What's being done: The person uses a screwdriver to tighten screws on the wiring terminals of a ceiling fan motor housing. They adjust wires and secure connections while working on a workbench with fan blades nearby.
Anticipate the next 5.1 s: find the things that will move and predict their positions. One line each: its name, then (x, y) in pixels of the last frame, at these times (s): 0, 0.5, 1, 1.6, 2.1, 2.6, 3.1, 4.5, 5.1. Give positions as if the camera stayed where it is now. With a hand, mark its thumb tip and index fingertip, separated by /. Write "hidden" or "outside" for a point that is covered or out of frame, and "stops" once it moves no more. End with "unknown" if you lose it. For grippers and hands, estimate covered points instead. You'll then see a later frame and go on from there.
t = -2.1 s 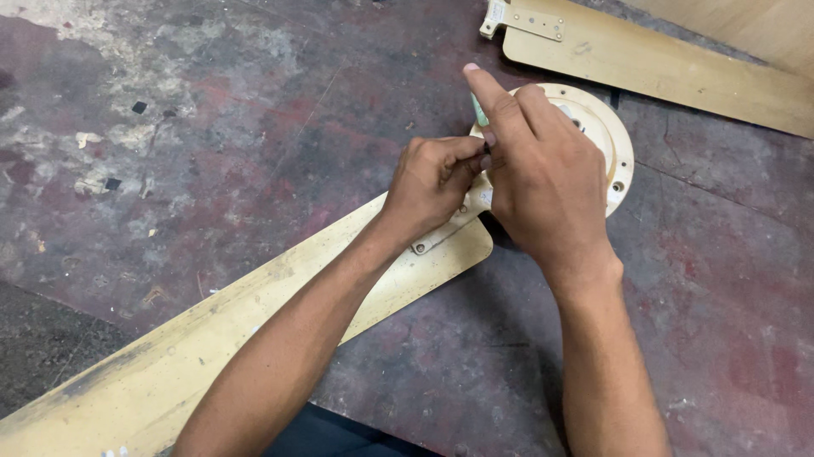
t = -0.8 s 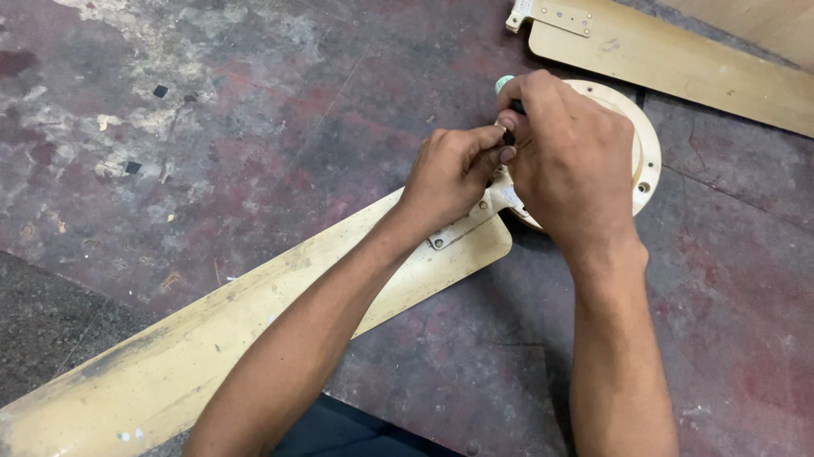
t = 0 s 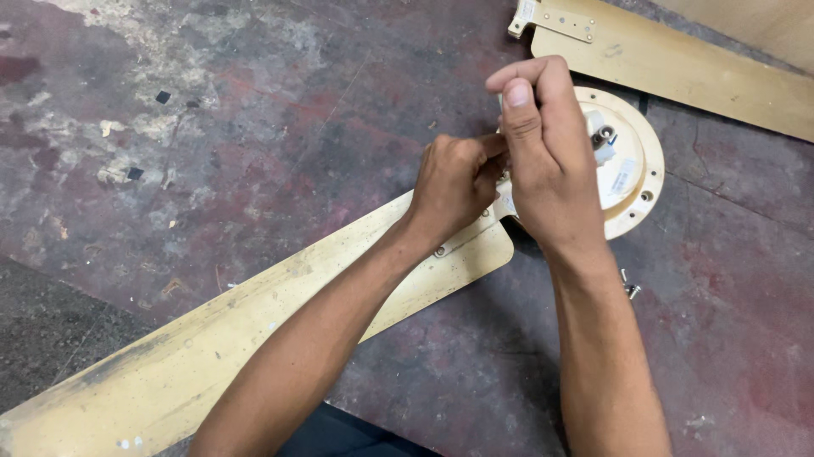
black-handled screwdriver: hidden hidden hidden (530, 137) (549, 138) (539, 142) (517, 135) (494, 142) (486, 126)
left hand: (491, 158)/(508, 155) (495, 165)/(512, 155) (496, 174)/(501, 174) (508, 168)/(511, 166) (493, 170)/(521, 140) (495, 144)/(527, 119) (513, 147)/(534, 119) (526, 138)/(492, 140) (517, 131)/(511, 125)
right hand: (516, 88)/(500, 101) (534, 75)/(544, 146) (473, 87)/(518, 135) (557, 117)/(515, 117) (552, 140)/(519, 142) (562, 145)/(525, 178) (540, 135)/(496, 157) (541, 138)/(498, 154) (515, 127)/(480, 159)

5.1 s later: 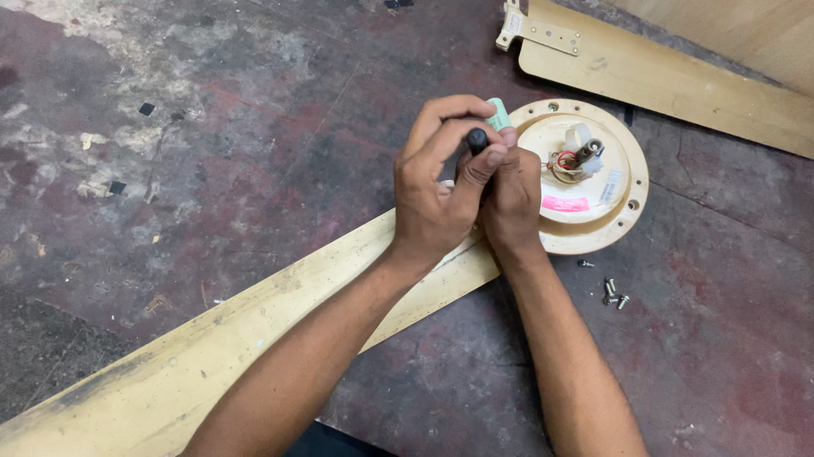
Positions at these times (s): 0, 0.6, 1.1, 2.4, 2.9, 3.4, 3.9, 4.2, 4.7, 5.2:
black-handled screwdriver: (477, 143) (484, 137) (550, 154) (547, 142) (525, 141) (525, 148) (537, 145) (536, 154) (532, 159) (529, 163)
left hand: (508, 151)/(502, 144) (518, 148)/(495, 136) (530, 168)/(519, 154) (519, 169)/(530, 139) (526, 169)/(535, 149) (523, 165)/(530, 137) (531, 169)/(540, 134) (533, 171)/(539, 139) (537, 170)/(537, 142) (528, 172)/(538, 153)
right hand: (505, 144)/(471, 174) (570, 108)/(558, 116) (513, 134)/(546, 155) (526, 130)/(566, 156) (523, 141)/(518, 126) (537, 130)/(532, 101) (540, 125)/(555, 114) (543, 118)/(569, 124) (548, 125)/(561, 127) (546, 139)/(553, 131)

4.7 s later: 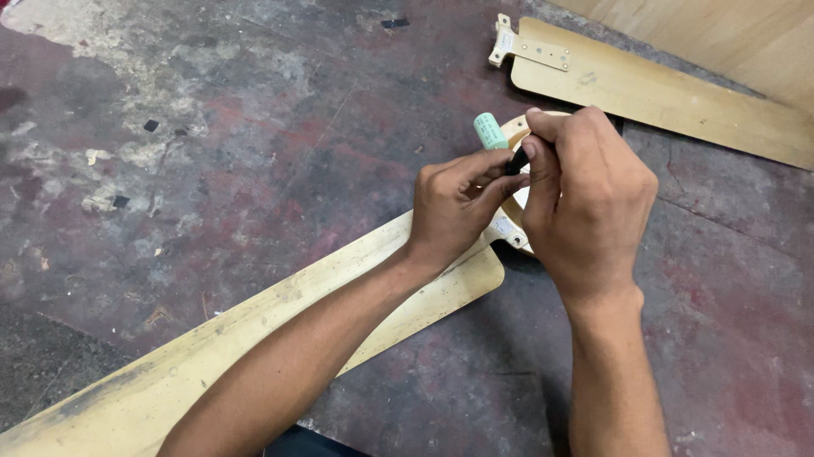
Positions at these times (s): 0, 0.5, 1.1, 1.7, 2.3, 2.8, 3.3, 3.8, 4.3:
black-handled screwdriver: (516, 163) (513, 166) (523, 166) (514, 163) (518, 157) (530, 153) (524, 152) (540, 148) hidden
left hand: (523, 174)/(521, 148) (515, 176)/(523, 158) (528, 181)/(521, 161) (522, 179)/(518, 161) (517, 181)/(511, 160) (517, 173)/(528, 146) (520, 176)/(527, 159) (517, 182)/(523, 163) (520, 179)/(529, 165)
right hand: (527, 130)/(538, 131) (527, 143)/(532, 134) (525, 132)/(553, 144) (537, 158)/(511, 121) (509, 141)/(546, 150) (553, 130)/(542, 115) (543, 131)/(533, 108) (529, 142)/(548, 140) (521, 159)/(497, 128)

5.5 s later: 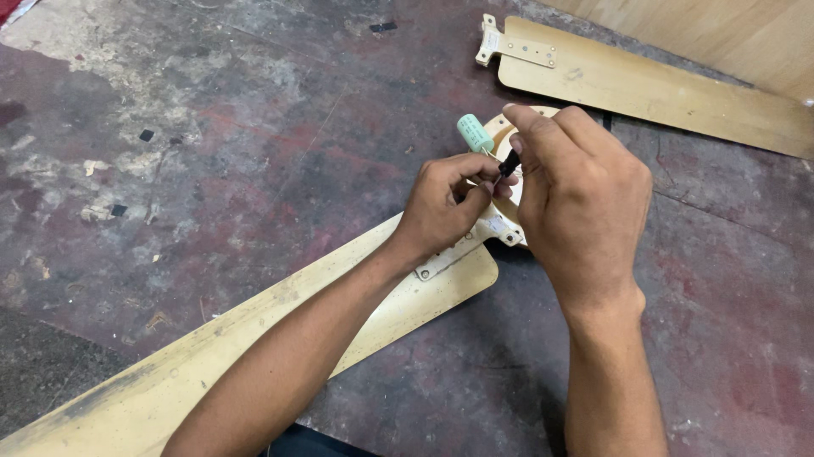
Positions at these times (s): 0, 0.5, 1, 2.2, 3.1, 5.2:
left hand: (488, 183)/(509, 182) (493, 190)/(504, 184) (500, 187)/(510, 180) (504, 190)/(506, 179) (489, 186)/(505, 182) (500, 171)/(506, 156)
right hand: (520, 132)/(510, 111) (517, 138)/(517, 102) (524, 139)/(535, 134) (528, 134)/(563, 137) (536, 143)/(525, 122) unknown

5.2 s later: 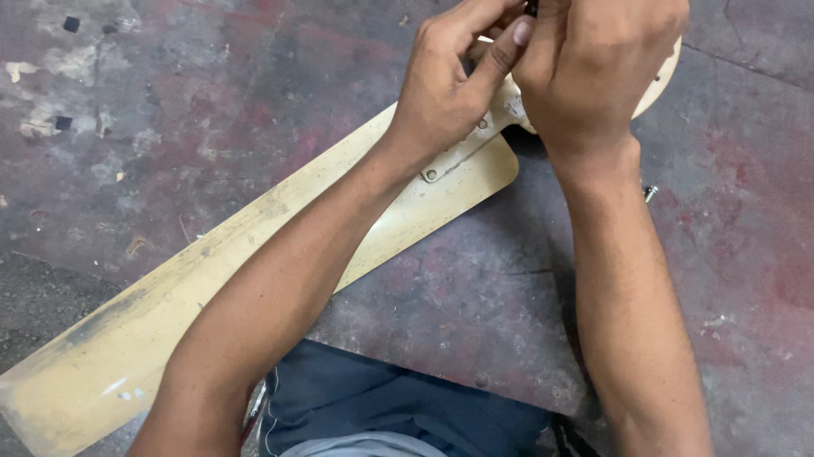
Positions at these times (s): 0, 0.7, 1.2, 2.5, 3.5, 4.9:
black-handled screwdriver: (530, 8) (530, 8) (530, 8) hidden (513, 12) (537, 24)
left hand: (526, 29)/(535, 8) (516, 39)/(513, 18) (526, 32)/(537, 1) (521, 35)/(526, 16) (537, 35)/(524, 28) (542, 47)/(533, 23)

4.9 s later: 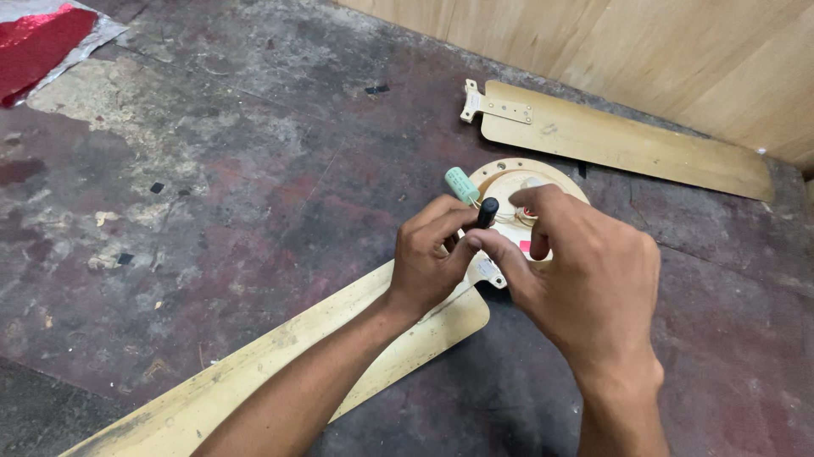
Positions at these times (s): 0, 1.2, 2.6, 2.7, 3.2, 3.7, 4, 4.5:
right hand: (473, 237)/(518, 218) (484, 231)/(469, 177) (476, 201)/(498, 212) (478, 202)/(500, 215) (492, 208)/(481, 183) (474, 218)/(484, 176) (475, 206)/(507, 207) (485, 208)/(501, 204)

